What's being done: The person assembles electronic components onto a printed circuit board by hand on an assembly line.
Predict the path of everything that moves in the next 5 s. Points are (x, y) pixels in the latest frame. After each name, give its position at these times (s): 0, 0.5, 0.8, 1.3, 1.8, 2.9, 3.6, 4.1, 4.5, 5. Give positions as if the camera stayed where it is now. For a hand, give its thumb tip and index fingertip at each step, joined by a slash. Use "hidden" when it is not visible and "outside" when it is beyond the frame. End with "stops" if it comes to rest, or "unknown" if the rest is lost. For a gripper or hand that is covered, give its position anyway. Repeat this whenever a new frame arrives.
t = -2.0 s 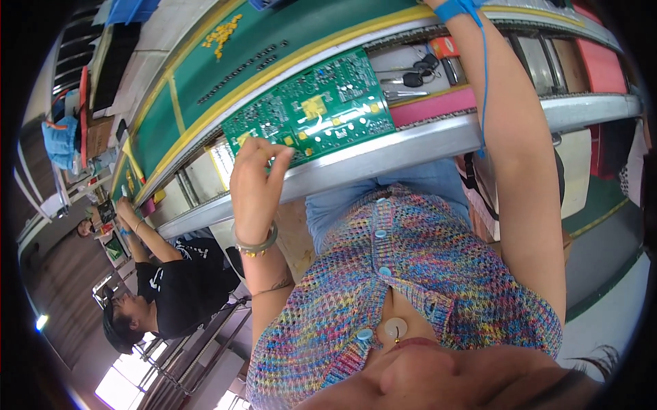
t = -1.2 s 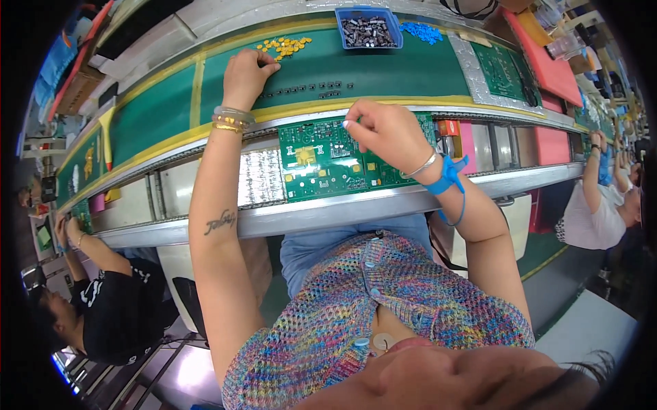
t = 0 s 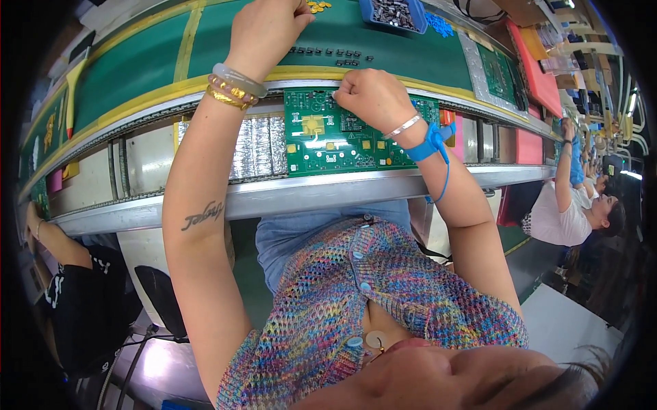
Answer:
handful of dark cylindrical capacitors: hidden hidden hidden hidden hidden (396, 19) (367, 119) (374, 152) (376, 155) (379, 161)
left hand: (312, 17)/(303, 13) (286, 162)/(279, 159) (278, 179)/(273, 180) (275, 179)/(268, 182) (318, 139)/(308, 117) (414, 9)/(393, 25) (377, 98)/(388, 107) (405, 132)/(409, 138) (409, 135)/(409, 151) (407, 137)/(408, 163)
right hand: (338, 95)/(349, 98) (407, 85)/(404, 84) (414, 80)/(409, 77) (408, 87)/(403, 82) (446, 64)/(426, 72) (449, 57)/(434, 52) (435, 152)/(434, 142) (433, 160)/(435, 154) (431, 162)/(436, 156) (428, 156)/(433, 147)

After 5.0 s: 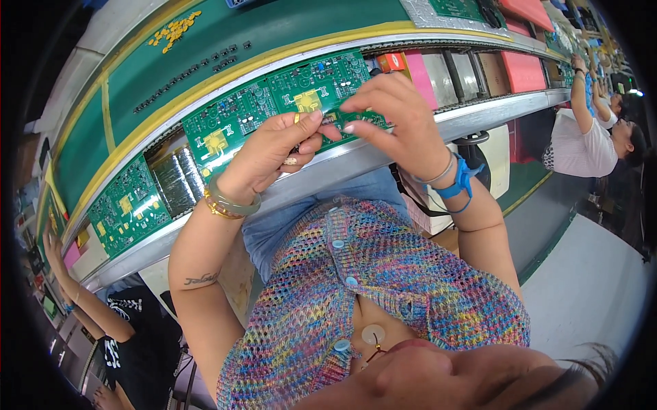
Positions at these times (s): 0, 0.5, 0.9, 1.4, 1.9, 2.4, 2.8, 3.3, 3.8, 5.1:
green circuit board: (127, 207) (127, 207) (127, 207) (127, 207) (127, 207) (127, 207) (127, 207) (127, 207) (127, 207) (138, 190)
handful of dark cylindrical capacitors: (295, 150) (283, 133) (285, 134) (290, 140) (234, 153) (223, 150) (214, 146) (203, 142) (184, 144) hidden
left hand: (320, 110)/(336, 138) (290, 99)/(310, 94) (300, 101)/(317, 98) (311, 106)/(328, 95) (249, 109)/(274, 114) (236, 122)/(257, 100) (252, 125)/(265, 124) (198, 98)/(222, 100) (175, 112)/(194, 97) (122, 215)/(117, 203)
right hand: (356, 122)/(359, 109) (390, 120)/(393, 112) (387, 118)/(389, 111) (360, 113)/(361, 105) (308, 126)/(306, 119) (294, 147)/(287, 141) (291, 151)/(284, 144) (293, 139)/(289, 130) (302, 143)/(298, 138) (218, 189)/(210, 184)

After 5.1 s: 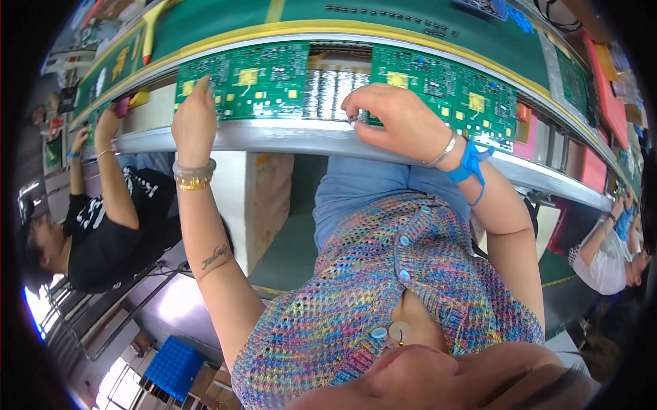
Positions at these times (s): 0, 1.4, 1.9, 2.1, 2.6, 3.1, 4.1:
handful of dark cylindrical capacitors: hidden (245, 93) (246, 103) (244, 102) (241, 101) (238, 100) (231, 68)
left hand: (216, 90)/(216, 78) (256, 70)/(279, 81) (257, 89)/(284, 89) (261, 91)/(287, 89) (264, 86)/(275, 99) (260, 79)/(282, 78) (237, 43)/(264, 39)
right hand: (364, 121)/(359, 111) (325, 113)/(328, 105) (318, 115)/(318, 105) (315, 114)/(313, 105) (311, 114)/(310, 105) (296, 97)/(297, 88) (267, 138)/(258, 121)

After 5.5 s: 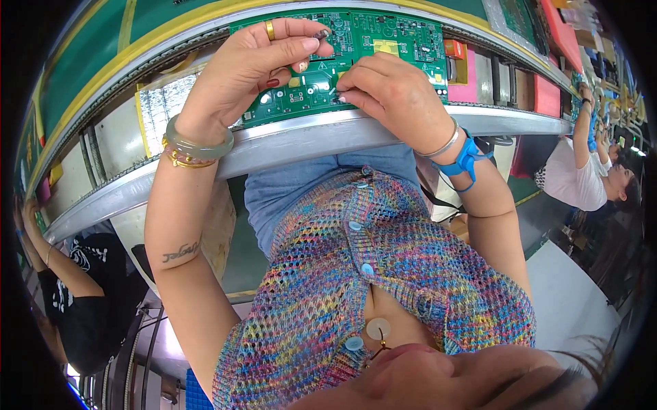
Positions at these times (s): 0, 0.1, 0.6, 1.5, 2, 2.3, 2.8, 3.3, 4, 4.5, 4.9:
small yellow disc component: hidden hidden hidden hidden hidden hidden hidden hidden outside (293, 25) (293, 29)
left hand: (318, 38)/(328, 36) (320, 42)/(326, 43) (311, 43)/(324, 34) (290, 33)/(310, 29) (282, 30)/(302, 28) (278, 31)/(297, 29) (289, 1)/(298, 29) outside outside (286, 23)/(293, 12) (290, 34)/(284, 30)
right hand: (350, 99)/(349, 90) (347, 99)/(347, 87) (362, 82)/(358, 74) (356, 99)/(349, 92) (352, 100)/(346, 91) (348, 104)/(341, 93) (454, 38)/(455, 27) outside outside (417, 36)/(411, 35) (400, 32)/(403, 38)

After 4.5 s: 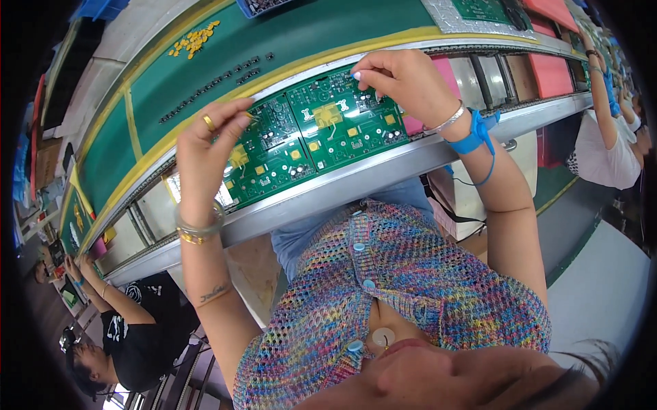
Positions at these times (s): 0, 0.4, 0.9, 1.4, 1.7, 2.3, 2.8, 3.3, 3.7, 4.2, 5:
small yellow disc component: (249, 116) (252, 117) (263, 134) (307, 172) (304, 172) (298, 168) hidden hidden hidden hidden hidden
left hand: (243, 117)/(246, 104) (251, 123)/(247, 119) (260, 141)/(256, 138) (311, 177)/(304, 178) (308, 176)/(302, 179) (298, 170)/(290, 176) (191, 53)/(183, 55) (199, 45)/(193, 44) (190, 49)/(189, 41) (219, 184)/(210, 185) (241, 208)/(236, 213)
right hand: (362, 77)/(360, 76) (351, 75)/(359, 78) (363, 25)/(371, 26) outside outside outside (305, 36)/(309, 34) (269, 104)/(282, 104) (271, 103)/(284, 100) (299, 33)/(304, 27) (286, 46)/(290, 40)

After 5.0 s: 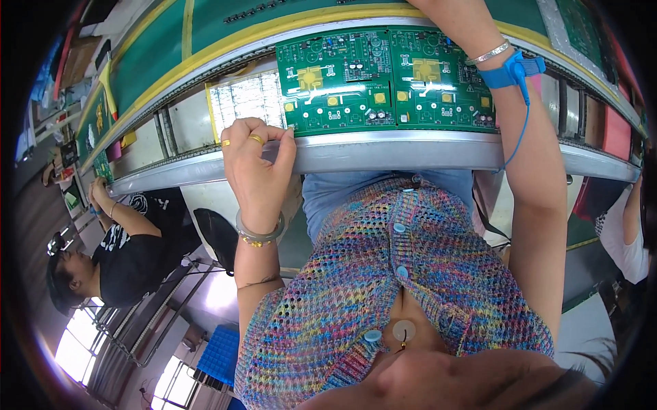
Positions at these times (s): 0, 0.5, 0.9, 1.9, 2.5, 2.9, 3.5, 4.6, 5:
green circuit board: (393, 80) (393, 80) (393, 80) (393, 80) (393, 80) (393, 80) (393, 75) (583, 113) (583, 113)
green circuit board: hidden hidden hidden (147, 136) (147, 136) (147, 136) (150, 137) (334, 73) (370, 82)
left hand: (290, 135)/(282, 139) (292, 124)/(280, 127) (334, 5)/outside (329, 34)/(329, 25) (334, 56)/(334, 48) (336, 57)/(336, 48) (145, 115)/(126, 119) (305, 135)/(280, 102) (351, 3)/outside
right hand: outside outside (481, 41)/(484, 36) (471, 77)/(466, 65) (400, 167)/(392, 159) (399, 167)/(393, 158) (281, 158)/(288, 135) (442, 31)/(443, 22) (377, 3)/outside

